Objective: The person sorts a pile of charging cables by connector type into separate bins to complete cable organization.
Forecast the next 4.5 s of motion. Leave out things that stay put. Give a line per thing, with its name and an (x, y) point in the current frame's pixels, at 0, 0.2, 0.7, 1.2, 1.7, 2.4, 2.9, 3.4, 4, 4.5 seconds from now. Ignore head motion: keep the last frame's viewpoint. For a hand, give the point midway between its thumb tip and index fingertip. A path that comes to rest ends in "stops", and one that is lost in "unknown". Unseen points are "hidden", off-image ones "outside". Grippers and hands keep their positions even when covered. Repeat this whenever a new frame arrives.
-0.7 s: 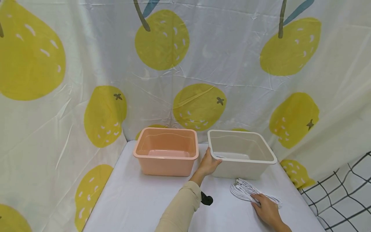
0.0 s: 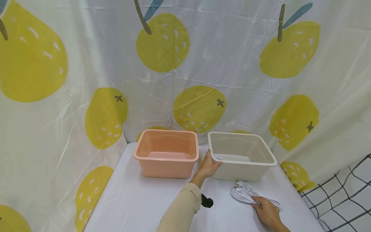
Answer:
coiled white charging cable: (250, 198) (251, 197) (252, 192) (256, 181) (256, 161) (244, 147) (238, 142) (234, 158) stops
right hand: (257, 203) (259, 201) (261, 196) (264, 184) (265, 163) (253, 147) (250, 138) (247, 142) (251, 149) (259, 157)

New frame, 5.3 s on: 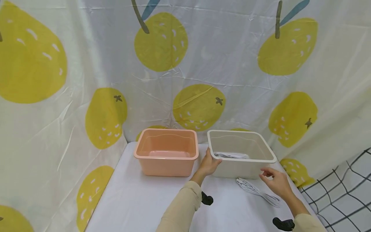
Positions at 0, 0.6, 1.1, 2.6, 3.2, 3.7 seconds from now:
coiled white charging cable: (258, 192) (258, 192) hidden (264, 178) (253, 150) (240, 141)
right hand: (265, 174) (268, 187) unknown

